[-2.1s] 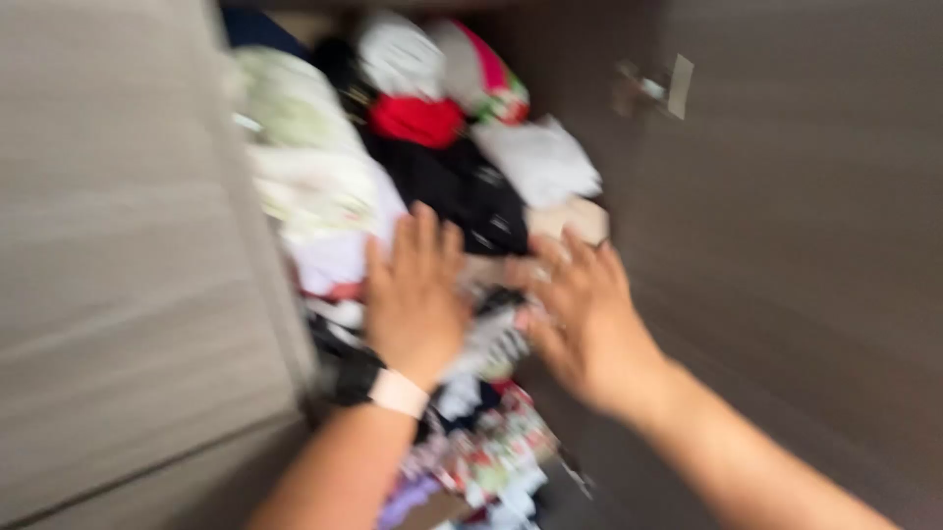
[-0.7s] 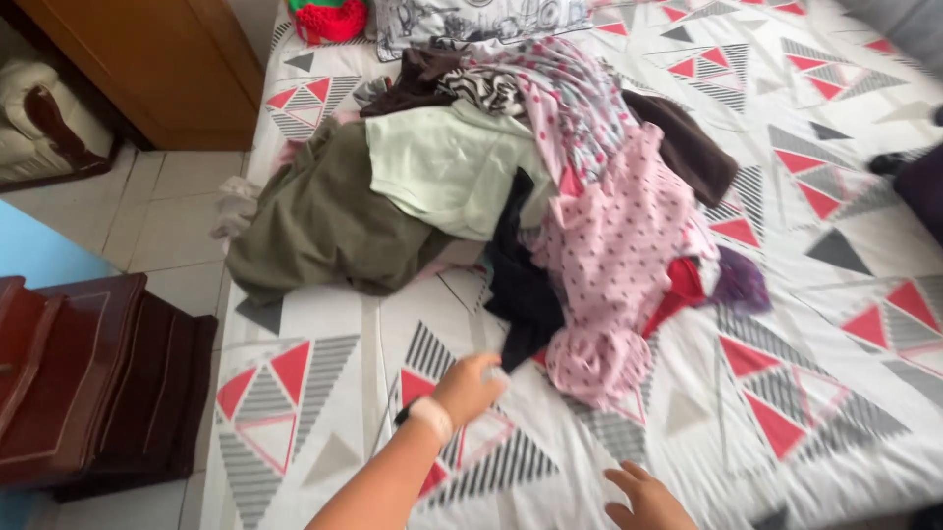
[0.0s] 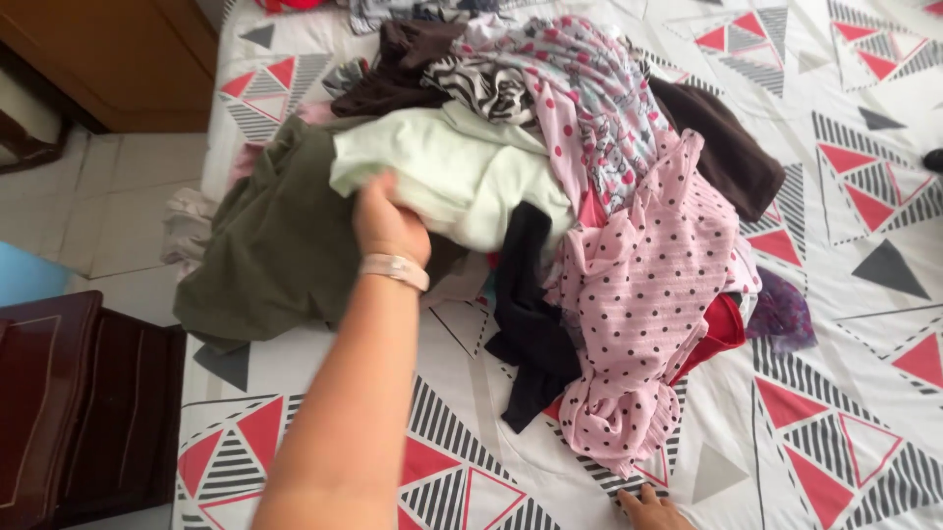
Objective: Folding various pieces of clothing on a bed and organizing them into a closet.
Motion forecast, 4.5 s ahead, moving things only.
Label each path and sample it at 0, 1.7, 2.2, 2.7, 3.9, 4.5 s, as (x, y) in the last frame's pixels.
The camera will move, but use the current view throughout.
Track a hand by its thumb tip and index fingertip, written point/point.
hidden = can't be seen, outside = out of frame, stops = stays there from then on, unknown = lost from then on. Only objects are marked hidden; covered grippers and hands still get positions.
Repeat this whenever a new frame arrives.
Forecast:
pale green long-sleeved shirt: (449, 169) outside outside (204, 497) (462, 524) outside
white crumpled garment: hidden (492, 470) (744, 429) (748, 474) stops
black garment: (530, 324) (530, 324) (663, 403) (646, 463) stops
pink polka-dot garment: (645, 287) (645, 287) (763, 264) (731, 294) stops
left hand: (386, 170)/(393, 158) outside outside outside outside outside
right hand: (637, 519)/(618, 494) (552, 406)/(535, 389) (775, 398)/(785, 370) (518, 472)/(491, 458) outside (628, 485)/(620, 470)

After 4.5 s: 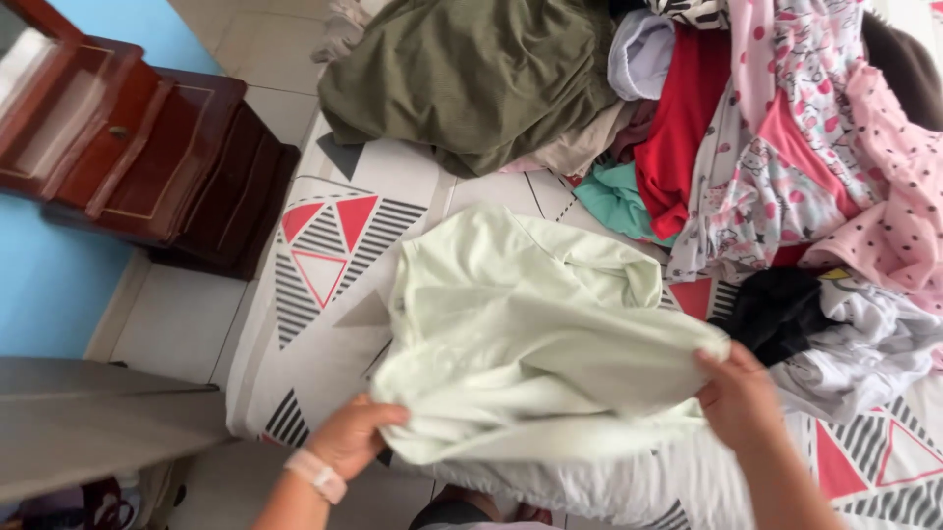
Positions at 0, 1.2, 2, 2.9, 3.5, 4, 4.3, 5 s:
pale green long-sleeved shirt: (530, 353) (469, 412) (508, 329) (527, 268) (498, 362) (489, 380) (513, 347) (520, 347)
left hand: (406, 414)/(425, 400) (119, 297)/(198, 264) (413, 381)/(396, 380) (514, 312)/(522, 312) (298, 462)/(323, 448) outside (409, 320)/(417, 308) (385, 414)/(379, 422)
right hand: (700, 354)/(694, 343) (824, 300)/(767, 278) (618, 393)/(618, 393) (673, 275)/(674, 264) (673, 434)/(661, 426) (649, 486)/(638, 482) (689, 410)/(677, 402) (675, 453)/(684, 440)

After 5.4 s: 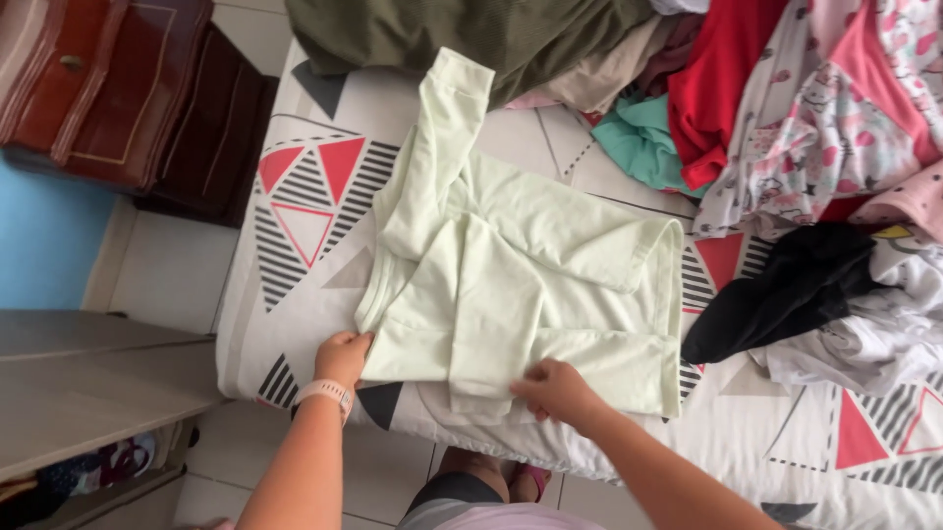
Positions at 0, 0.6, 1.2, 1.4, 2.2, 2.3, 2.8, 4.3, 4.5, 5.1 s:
pale green long-sleeved shirt: (516, 287) (519, 285) (526, 295) (528, 290) (533, 278) (536, 302) (542, 317) (530, 298) (526, 307) (522, 304)
left hand: (372, 333)/(373, 341) (362, 340)/(351, 311) (389, 347)/(374, 317) (404, 359)/(392, 342) (394, 345)/(372, 339) (393, 357)/(366, 367) (449, 295)/(406, 252) (380, 377)/(353, 372) (379, 380)/(354, 374) (383, 386)/(361, 378)
right hand: (514, 388)/(525, 387) (761, 173)/(745, 157) (645, 280)/(638, 274) (652, 354)/(647, 337) (680, 376)/(675, 371) (689, 403)/(688, 400) (658, 345)/(668, 322) (627, 313)/(631, 306) (574, 204)/(569, 196) (581, 195)/(577, 193)

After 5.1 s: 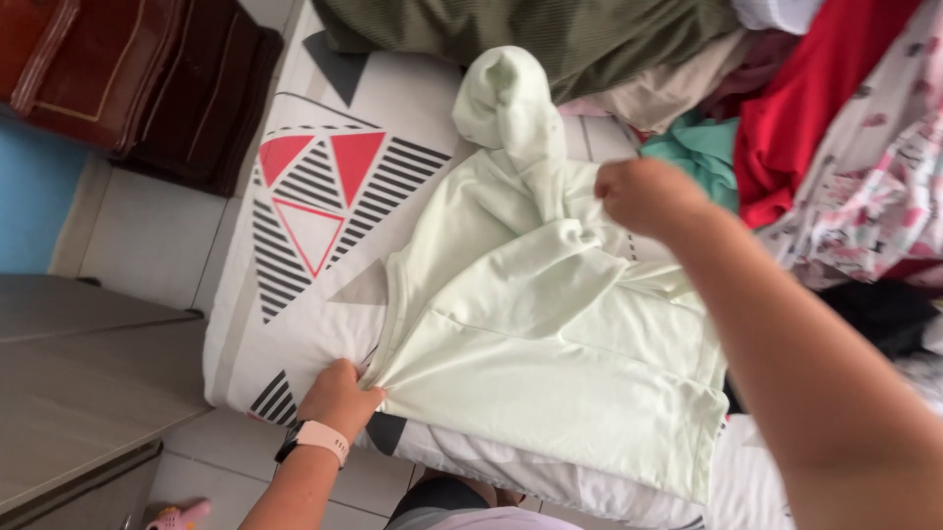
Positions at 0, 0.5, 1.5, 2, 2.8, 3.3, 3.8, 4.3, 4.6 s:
pale green long-sleeved shirt: (538, 317) (549, 319) (542, 314) (546, 313) (548, 315) (554, 323) (557, 306) stops
left hand: (381, 391)/(357, 379) (382, 388)/(356, 376) (380, 375)/(350, 362) (380, 370)/(350, 357) (381, 371)/(353, 361) (464, 375)/(478, 339) (555, 305)/(554, 295) (521, 379)/(532, 373) (534, 473)/(542, 392)
right hand: (614, 204)/(608, 200) (659, 158)/(667, 159) (746, 381)/(758, 364) (893, 446)/(894, 451) (901, 458)/(896, 461) outside (941, 484)/(936, 487) outside (890, 445)/(892, 445)

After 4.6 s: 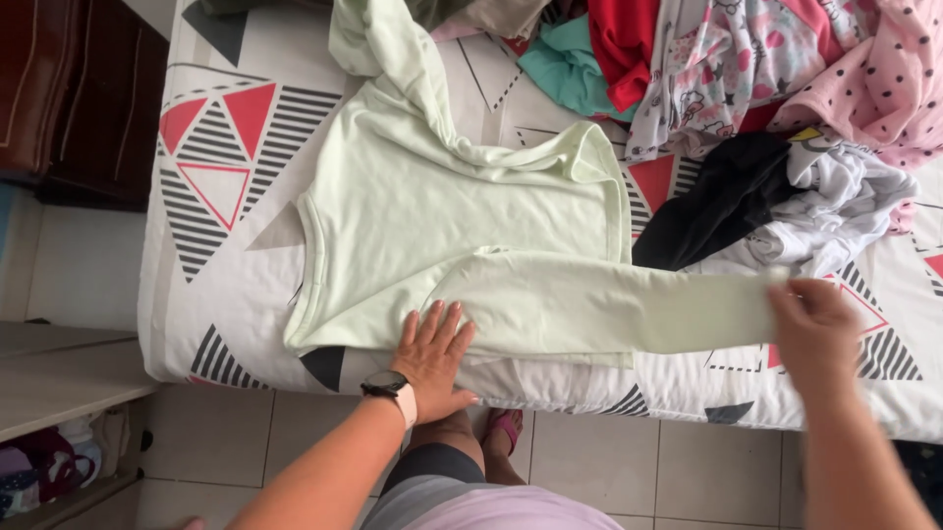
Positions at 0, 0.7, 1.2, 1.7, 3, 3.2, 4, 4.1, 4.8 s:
pale green long-sleeved shirt: (464, 243) (454, 258) (457, 253) (461, 262) (448, 267) (432, 295) (446, 294) (452, 294) (445, 282)
left hand: (473, 398)/(469, 323) (517, 363)/(528, 321) (500, 368)/(500, 301) (348, 195)/(302, 144) (127, 490)/(156, 390) outside/(234, 480) (310, 353)/(351, 311) (374, 320)/(408, 299) (381, 338)/(359, 316)
right hand: (776, 290)/(780, 291) (604, 310)/(634, 288) (533, 325)/(546, 279) (586, 223)/(592, 185) (624, 217)/(622, 187) (596, 281)/(594, 263) (598, 308)/(617, 274) (598, 320)/(618, 287) (493, 234)/(498, 199)

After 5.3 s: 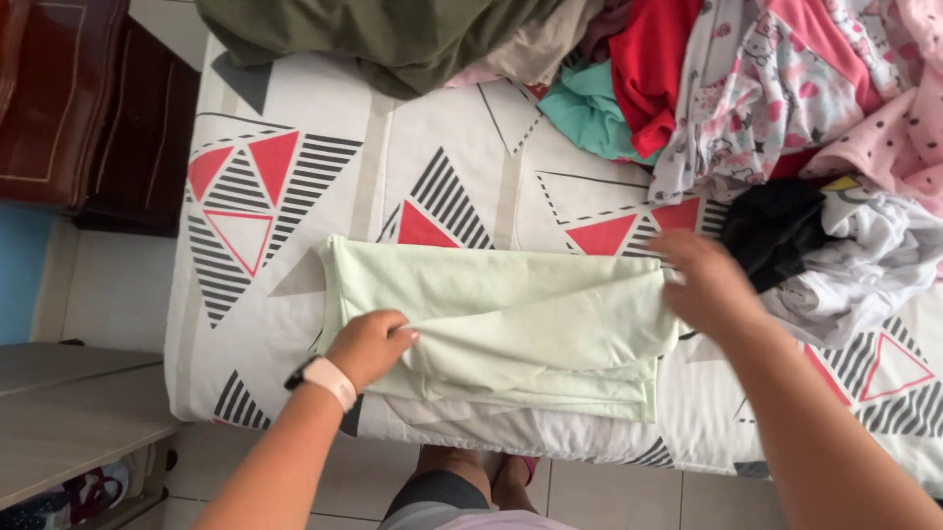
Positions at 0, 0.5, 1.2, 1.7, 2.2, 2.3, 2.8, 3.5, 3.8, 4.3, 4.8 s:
pale green long-sleeved shirt: (494, 324) (490, 322) (494, 316) (496, 328) (495, 332) (495, 332) (483, 330) (453, 346) (435, 334) (443, 320) (452, 313)
left hand: (416, 336)/(407, 336) (421, 345)/(403, 324) (397, 272)/(377, 278) (482, 303)/(483, 311) (485, 331)/(466, 292) (487, 333)/(475, 294) (573, 394)/(580, 333) (574, 373)/(555, 333) (562, 367)/(562, 340) (613, 373)/(606, 339) (564, 360)/(558, 328)
right hand: (670, 280)/(651, 245) (735, 280)/(738, 275) (783, 283)/(790, 263) (556, 319)/(570, 284) (628, 316)/(644, 308) (615, 323)/(634, 314) (632, 314)/(645, 315) (586, 342)/(573, 314) (579, 330)/(538, 298) (560, 304)/(556, 287) (597, 319)/(558, 317)

